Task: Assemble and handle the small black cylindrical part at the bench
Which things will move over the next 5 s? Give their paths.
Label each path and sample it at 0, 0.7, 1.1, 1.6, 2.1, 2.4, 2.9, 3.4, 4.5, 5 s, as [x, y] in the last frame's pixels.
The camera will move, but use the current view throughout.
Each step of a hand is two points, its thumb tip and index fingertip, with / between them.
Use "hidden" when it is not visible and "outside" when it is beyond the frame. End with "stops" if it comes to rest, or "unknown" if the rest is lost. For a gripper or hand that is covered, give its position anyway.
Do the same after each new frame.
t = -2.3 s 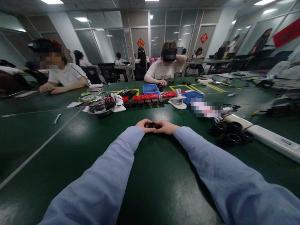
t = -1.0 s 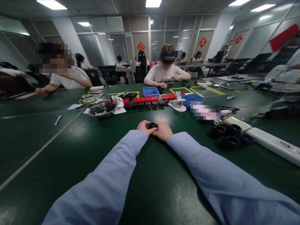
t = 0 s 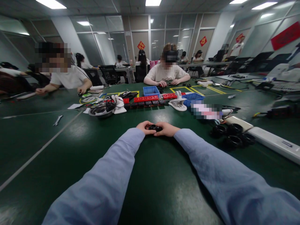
right hand: [155, 135]/[154, 131] [154, 135]/[155, 131] [153, 129]/[156, 127] [155, 135]/[153, 131] [154, 135]/[153, 131] [154, 135]/[153, 131] [152, 128]/[155, 126] [154, 135]/[152, 131] [152, 131]/[156, 126] [156, 135]/[153, 130]

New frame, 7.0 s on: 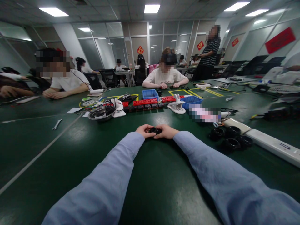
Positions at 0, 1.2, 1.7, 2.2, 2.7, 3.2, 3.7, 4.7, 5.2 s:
right hand: [154, 139]/[154, 134] [154, 138]/[155, 134] [151, 133]/[155, 130] [154, 137]/[153, 134] [155, 137]/[154, 133] [151, 134]/[155, 130] [156, 138]/[154, 134] [150, 136]/[154, 128] [154, 137]/[153, 134]

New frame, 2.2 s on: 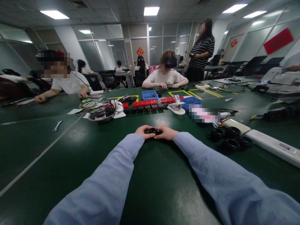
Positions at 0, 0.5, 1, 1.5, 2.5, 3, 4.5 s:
right hand: [154, 138]/[153, 135] [155, 138]/[154, 134] [151, 135]/[155, 131] [156, 139]/[154, 135] [150, 137]/[154, 129] [154, 138]/[153, 135] [155, 139]/[151, 134]

